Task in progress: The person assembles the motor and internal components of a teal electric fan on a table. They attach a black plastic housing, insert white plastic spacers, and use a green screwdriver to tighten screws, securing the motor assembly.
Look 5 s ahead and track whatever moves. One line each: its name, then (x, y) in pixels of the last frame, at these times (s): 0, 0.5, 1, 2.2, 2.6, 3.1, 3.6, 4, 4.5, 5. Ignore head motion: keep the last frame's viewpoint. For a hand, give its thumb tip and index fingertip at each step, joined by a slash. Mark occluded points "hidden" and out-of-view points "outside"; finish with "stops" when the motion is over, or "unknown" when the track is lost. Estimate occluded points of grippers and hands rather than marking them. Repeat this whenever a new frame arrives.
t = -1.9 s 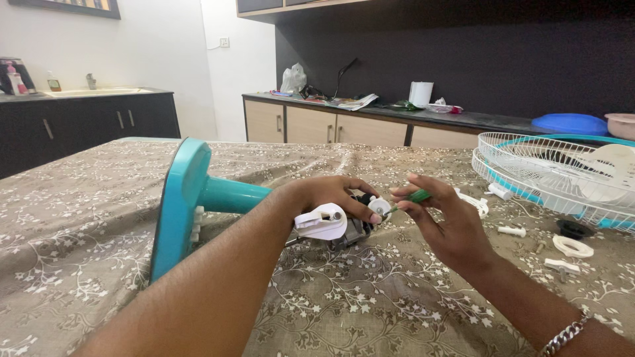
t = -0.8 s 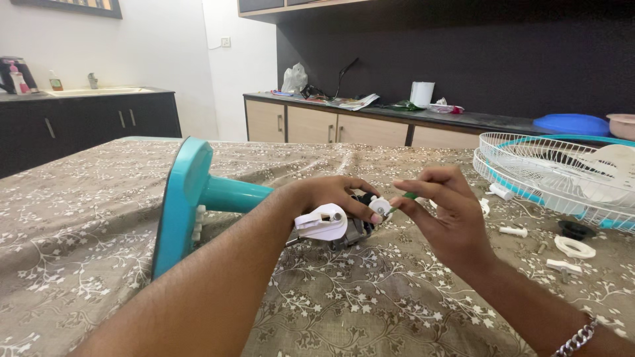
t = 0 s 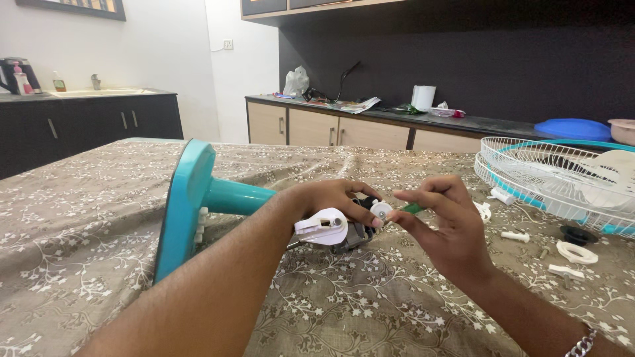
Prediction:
green screwdriver: (410, 208) (408, 206) (407, 203) (418, 202) (411, 205) (411, 202) (420, 197) (419, 198) (413, 199) (407, 209)
right hand: (395, 220)/(395, 191) (411, 213)/(403, 193) (416, 213)/(414, 176) (410, 214)/(416, 189) (409, 220)/(412, 179) (416, 213)/(418, 171) (423, 203)/(431, 168) (421, 205)/(427, 173) (414, 206)/(425, 175) (410, 220)/(407, 196)

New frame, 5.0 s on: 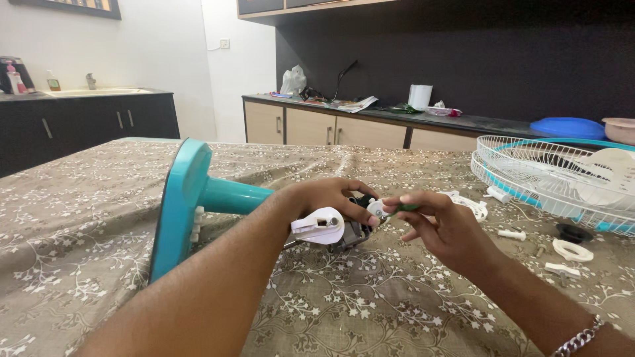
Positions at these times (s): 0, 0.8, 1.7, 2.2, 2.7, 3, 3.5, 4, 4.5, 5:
green screwdriver: (403, 207) (402, 212) (429, 225) (434, 241) hidden hidden hidden hidden hidden hidden
fan motor with black gearbox: (353, 222) (353, 222) (357, 225) (364, 236) (353, 230) (352, 227) (355, 227) (353, 225) (352, 225) (346, 229)
white plastic neck bracket: (320, 226) (321, 226) (306, 245) (301, 256) (301, 256) (301, 256) (291, 226) (296, 222) (294, 228) (287, 236)
left hand: (373, 224)/(376, 199) (371, 225)/(374, 198) (354, 255)/(387, 213) (356, 272)/(404, 233) (380, 261)/(371, 263) (349, 246)/(356, 246) (297, 218)/(318, 238) (287, 204)/(295, 216) (283, 208)/(287, 217) (284, 203)/(280, 211)
right hand: (406, 218)/(402, 194) (401, 222)/(405, 202) (431, 237)/(434, 222) (431, 249)/(443, 240) (381, 263)/(386, 207) (376, 258)/(377, 205) (374, 257)/(384, 218) (379, 253)/(382, 220) (382, 253)/(381, 218) (375, 258)/(385, 217)

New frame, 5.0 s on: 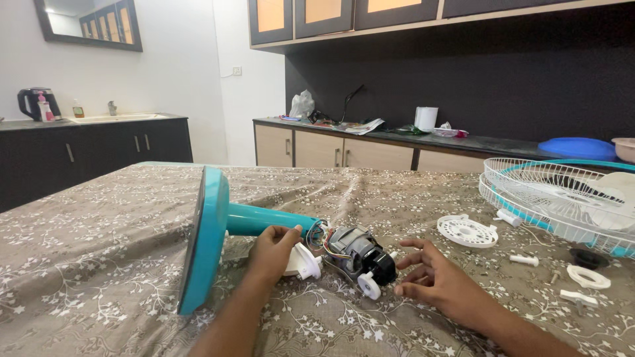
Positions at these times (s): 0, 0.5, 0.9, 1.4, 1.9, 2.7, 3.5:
white plastic neck bracket: (303, 262) (307, 267) (304, 276) stops
left hand: (299, 228)/(294, 236) (311, 232)/(303, 245) (297, 223)/(300, 240) (307, 240)/(307, 235) (294, 229)/(295, 231) (307, 235)/(298, 233) (298, 226)/(298, 238)
right hand: (391, 285)/(398, 242) (394, 286)/(384, 268) (408, 256)/(403, 255) (395, 267)/(391, 261) (380, 295)/(392, 253) (396, 273)/(396, 252) (419, 251)/(418, 247)

